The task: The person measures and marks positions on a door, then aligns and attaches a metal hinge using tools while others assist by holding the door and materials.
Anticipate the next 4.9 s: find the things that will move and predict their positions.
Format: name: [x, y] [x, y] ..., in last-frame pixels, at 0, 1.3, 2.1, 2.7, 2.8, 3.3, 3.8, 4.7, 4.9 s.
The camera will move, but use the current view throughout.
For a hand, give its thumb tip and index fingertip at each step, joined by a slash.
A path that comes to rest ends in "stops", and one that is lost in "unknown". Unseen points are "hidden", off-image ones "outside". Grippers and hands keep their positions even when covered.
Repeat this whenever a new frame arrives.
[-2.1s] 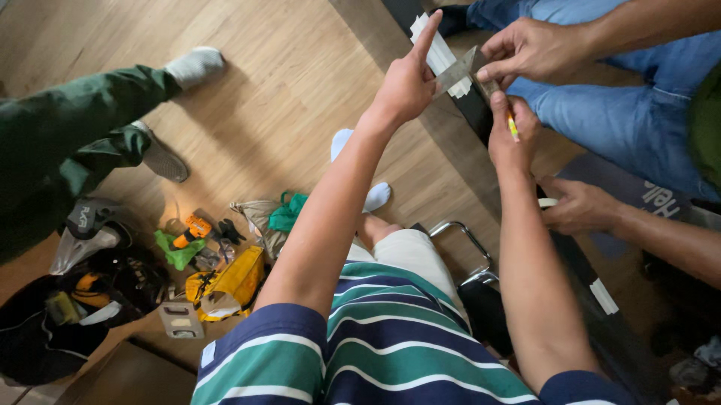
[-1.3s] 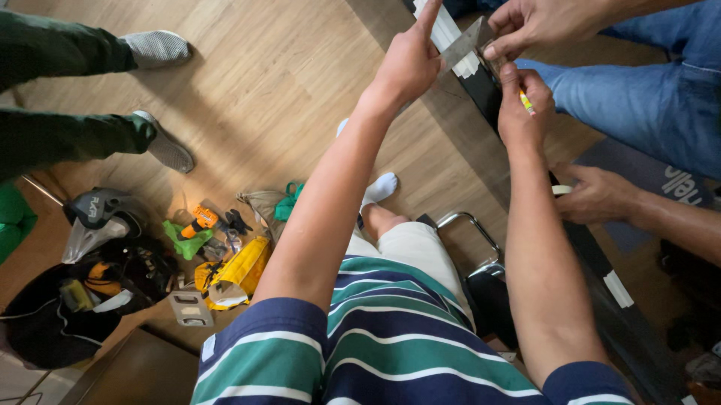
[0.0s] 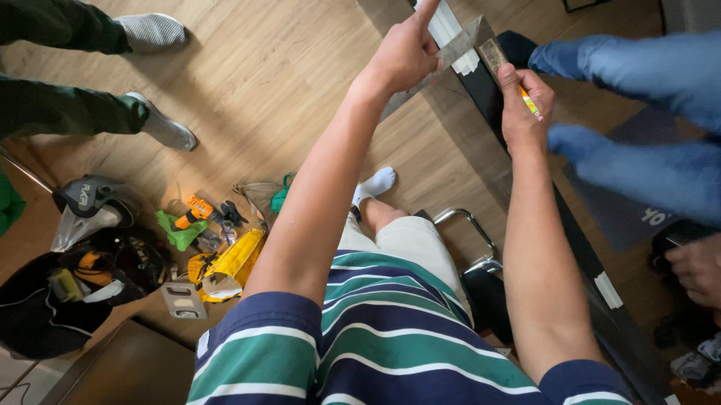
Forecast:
metal try square with wooden handle: [464, 43] [459, 48] [451, 49] [444, 50] [446, 49] [448, 52] [446, 53] [429, 74] [440, 90]
yellow pencil: [530, 102] [495, 98] [492, 96] [468, 102] [477, 100] [475, 103] [480, 104] [562, 202] [562, 231]
left hand: [435, 63]/outside [431, 67]/outside [427, 66]/[424, 1] [421, 61]/[423, 4] [420, 62]/[423, 5] [421, 64]/[424, 7] [422, 63]/[426, 9] [421, 80]/[419, 6] [437, 91]/[446, 19]
right hand: [504, 67]/[502, 90] [477, 76]/[482, 68] [468, 70]/[469, 66] [446, 83]/[450, 79] [452, 80]/[455, 77] [451, 83]/[453, 78] [454, 83]/[457, 78] [544, 184]/[579, 178] [554, 204]/[589, 211]

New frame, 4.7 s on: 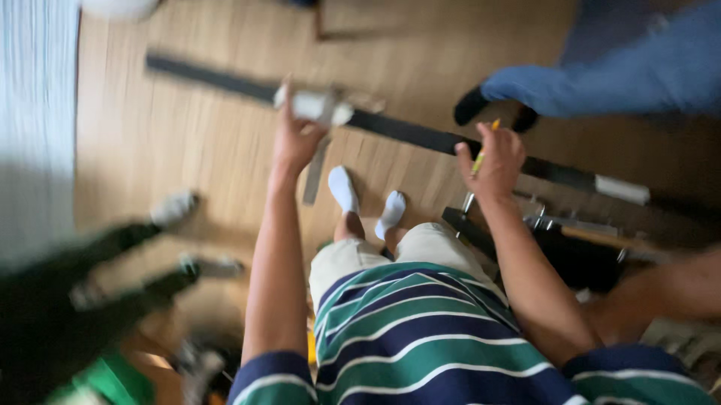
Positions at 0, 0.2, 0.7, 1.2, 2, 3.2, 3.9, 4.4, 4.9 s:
metal try square with wooden handle: [326, 124] [341, 129] [464, 145] [522, 130] [541, 162] [568, 195] [577, 198] [616, 205] [627, 208]
yellow pencil: [484, 150] [509, 171] [523, 172] [521, 182] [563, 225] [569, 247] [582, 248] [597, 248] [605, 249]
left hand: [322, 131]/[286, 87] [340, 131]/[308, 83] [463, 141]/[466, 124] [508, 140]/[508, 125] [505, 167]/[513, 142] [532, 193]/[564, 162] [546, 192]/[585, 166] [581, 211]/[639, 187] [605, 212]/[650, 179]
right hand: [461, 146]/[482, 124] [485, 154]/[518, 141] [504, 167]/[526, 151] [511, 173]/[525, 161] [566, 213]/[565, 204] [570, 234]/[568, 227] [588, 234]/[582, 227] [610, 233]/[602, 229] [617, 235]/[611, 231]

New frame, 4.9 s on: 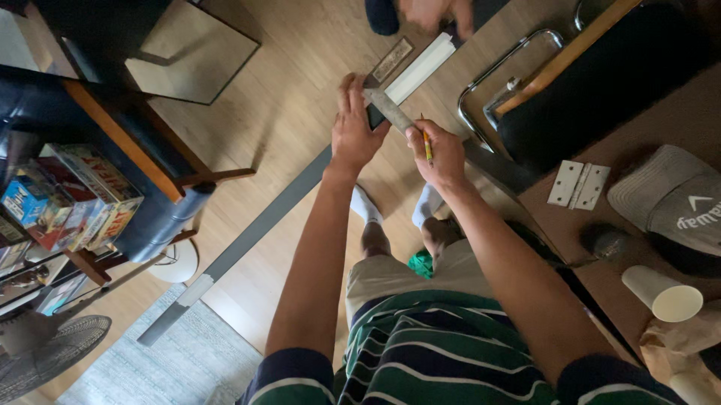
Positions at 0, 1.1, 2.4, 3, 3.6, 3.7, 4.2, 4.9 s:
metal try square with wooden handle: [385, 105] [387, 99] [386, 102] [388, 105] [382, 102] [381, 101] [374, 95] [378, 102]
yellow pencil: [427, 144] [433, 142] [436, 142] [452, 137] [428, 144] [430, 143] [408, 108] [427, 127]
left hand: [387, 124]/[358, 76] [384, 117]/[377, 94] [382, 116]/[378, 95] [380, 115]/[377, 95] [384, 105]/[358, 71] stops
right hand: [410, 130]/[411, 127] [410, 126]/[412, 124] [406, 128]/[405, 131] [431, 112]/[421, 109] [404, 130]/[407, 122] [407, 132]/[410, 121] [388, 99]/[391, 90] [399, 120]/[402, 112]

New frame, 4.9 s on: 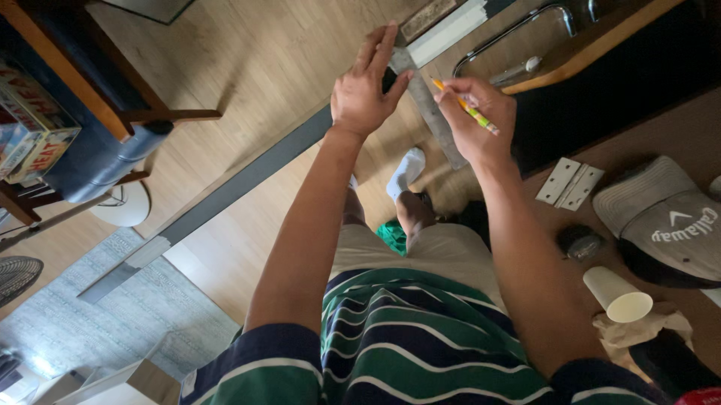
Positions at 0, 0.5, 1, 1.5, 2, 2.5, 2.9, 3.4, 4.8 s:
metal try square with wooden handle: [409, 70] [405, 63] [417, 72] [463, 62] [465, 61] [465, 60] [459, 54] stops
yellow pencil: [466, 107] [444, 78] [463, 127] [504, 115] [506, 113] [507, 113] [499, 74] [494, 59] [469, 114]
left hand: [411, 76]/[392, 23] [413, 75]/[392, 23] [418, 75]/[400, 23] [455, 57]/[437, 2] [461, 54]/outside [461, 56]/outside [458, 59]/[440, 2] [458, 58]/[440, 0] [455, 63]/[437, 8]
right hand: [436, 96]/[439, 86] [422, 64]/[423, 56] [440, 108]/[437, 111] [482, 95]/[479, 101] [485, 92]/[480, 97] [484, 95]/[481, 98] [479, 53]/[479, 37] [471, 42]/[468, 33] [470, 112]/[468, 98]

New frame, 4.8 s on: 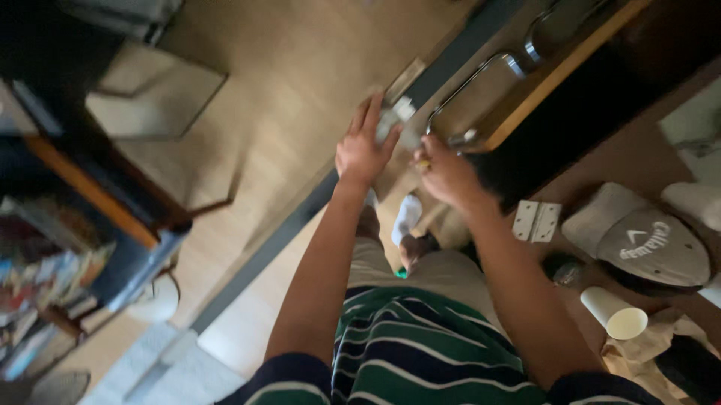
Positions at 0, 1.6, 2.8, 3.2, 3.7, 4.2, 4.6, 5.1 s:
yellow pencil: [425, 164] hidden [598, 195] [480, 80] outside outside hidden hidden
metal door hinge: [536, 222] [536, 222] [567, 195] [422, 101] [358, 84] [338, 74] [328, 76] [315, 77]
left hand: [401, 128]/[378, 90] [344, 187]/[328, 155] [351, 192]/[343, 156] [380, 139]/[374, 100] [360, 99]/[339, 71] [343, 93]/[322, 70] [339, 94]/[317, 72] [337, 107]/[306, 74]

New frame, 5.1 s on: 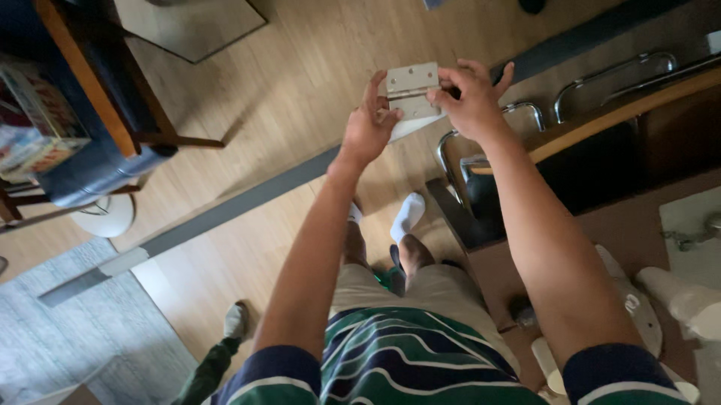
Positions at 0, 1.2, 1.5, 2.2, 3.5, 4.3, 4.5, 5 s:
metal door hinge: [413, 91] [399, 102] [395, 99] stops
left hand: [398, 113]/[380, 70] [384, 120]/[368, 84] [382, 117]/[371, 81] [384, 118]/[372, 80] [377, 113]/[367, 84] [382, 118]/[365, 80] stops
right hand: [427, 95]/[433, 77] [424, 98]/[421, 82] [418, 96]/[413, 84] [422, 94]/[416, 84] [417, 101]/[413, 90] [430, 86]/[414, 79] stops

